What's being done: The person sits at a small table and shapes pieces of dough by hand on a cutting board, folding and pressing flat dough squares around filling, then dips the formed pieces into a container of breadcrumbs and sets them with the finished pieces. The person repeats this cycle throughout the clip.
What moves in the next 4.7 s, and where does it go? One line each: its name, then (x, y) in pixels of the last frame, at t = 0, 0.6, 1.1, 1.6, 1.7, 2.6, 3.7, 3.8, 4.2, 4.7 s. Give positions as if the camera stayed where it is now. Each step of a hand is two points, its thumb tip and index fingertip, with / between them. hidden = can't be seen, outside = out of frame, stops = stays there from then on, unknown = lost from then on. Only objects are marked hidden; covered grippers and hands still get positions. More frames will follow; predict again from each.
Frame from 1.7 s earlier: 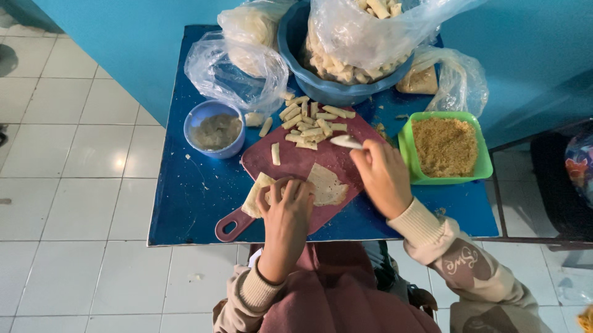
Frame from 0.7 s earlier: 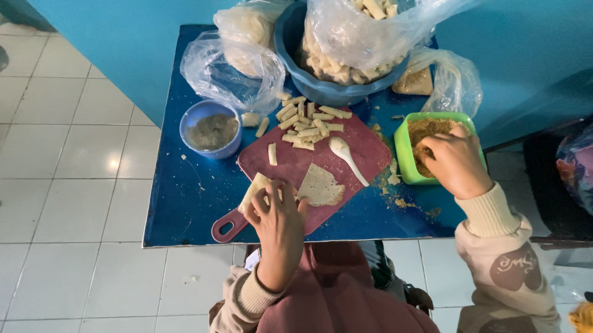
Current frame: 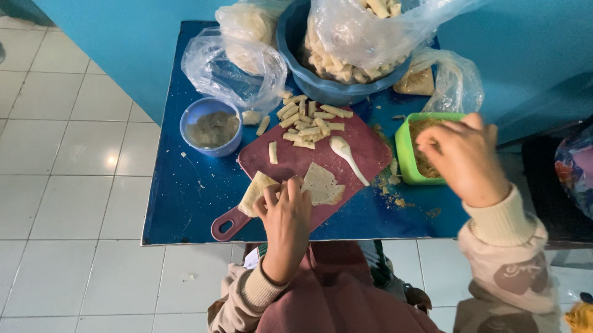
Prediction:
thin dough wrapper: (322, 186) (314, 182) (319, 184) (323, 184) (323, 184) (320, 182) (319, 182) (319, 182) (318, 177) (318, 174)
left hand: (308, 193)/(302, 183) (318, 201)/(298, 178) (318, 194)/(301, 172) (317, 198)/(318, 187) (318, 199)/(319, 187) (320, 197)/(316, 190) (311, 199)/(315, 191) (313, 202)/(315, 191) (314, 193)/(313, 185) (316, 180)/(313, 173)
right hand: (421, 147)/(423, 147) (322, 199)/(316, 187) (329, 185)/(332, 178) (335, 186)/(339, 181) (337, 187)/(341, 180) (338, 197)/(332, 187) (338, 205)/(325, 192) (338, 206)/(324, 192) (331, 203)/(324, 187) (325, 182)/(327, 173)

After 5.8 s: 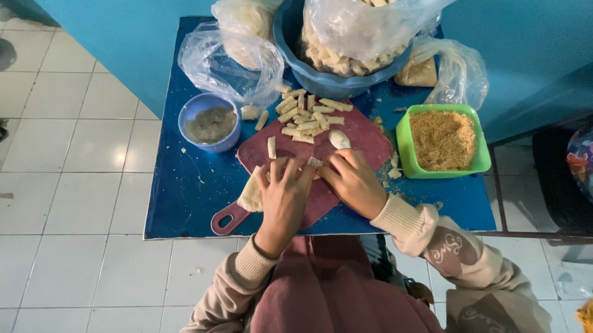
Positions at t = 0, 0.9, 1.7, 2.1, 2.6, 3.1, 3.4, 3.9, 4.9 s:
thin dough wrapper: (315, 166) (310, 161) (318, 114) hidden hidden hidden hidden hidden hidden
stack of dough wrappers: (252, 191) (280, 190) (278, 193) (291, 192) (343, 184) (278, 186) (285, 182) (283, 181) (264, 185)
left hand: (312, 178)/(311, 168) (268, 179)/(266, 160) (266, 189)/(259, 175) (282, 194)/(273, 170) (283, 199)/(282, 180) (255, 186)/(253, 173) (287, 196)/(285, 179) (288, 193)/(284, 188) (279, 174)/(281, 156)
right hand: (325, 178)/(321, 168) (317, 169)/(310, 149) (323, 126)/(314, 108) (296, 194)/(292, 168) (351, 170)/(352, 162) (290, 186)/(281, 151) (323, 183)/(312, 162) (311, 195)/(304, 187) (337, 166)/(336, 153)

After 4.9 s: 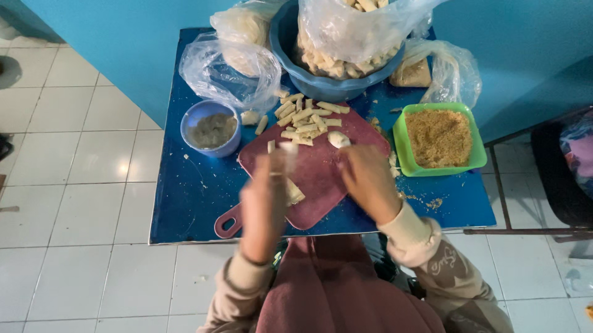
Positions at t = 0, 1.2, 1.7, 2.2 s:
white plastic spoon: (341, 141) (349, 150) (355, 133) (357, 146)
thin dough wrapper: (288, 154) (337, 178) stops
left hand: (280, 177)/(282, 160) (323, 196)/(326, 181) (324, 195)/(326, 179) (320, 189)/(311, 181)
right hand: (337, 168)/(335, 155) (365, 167)/(346, 152) (366, 151)/(360, 143) (410, 144)/(409, 141)

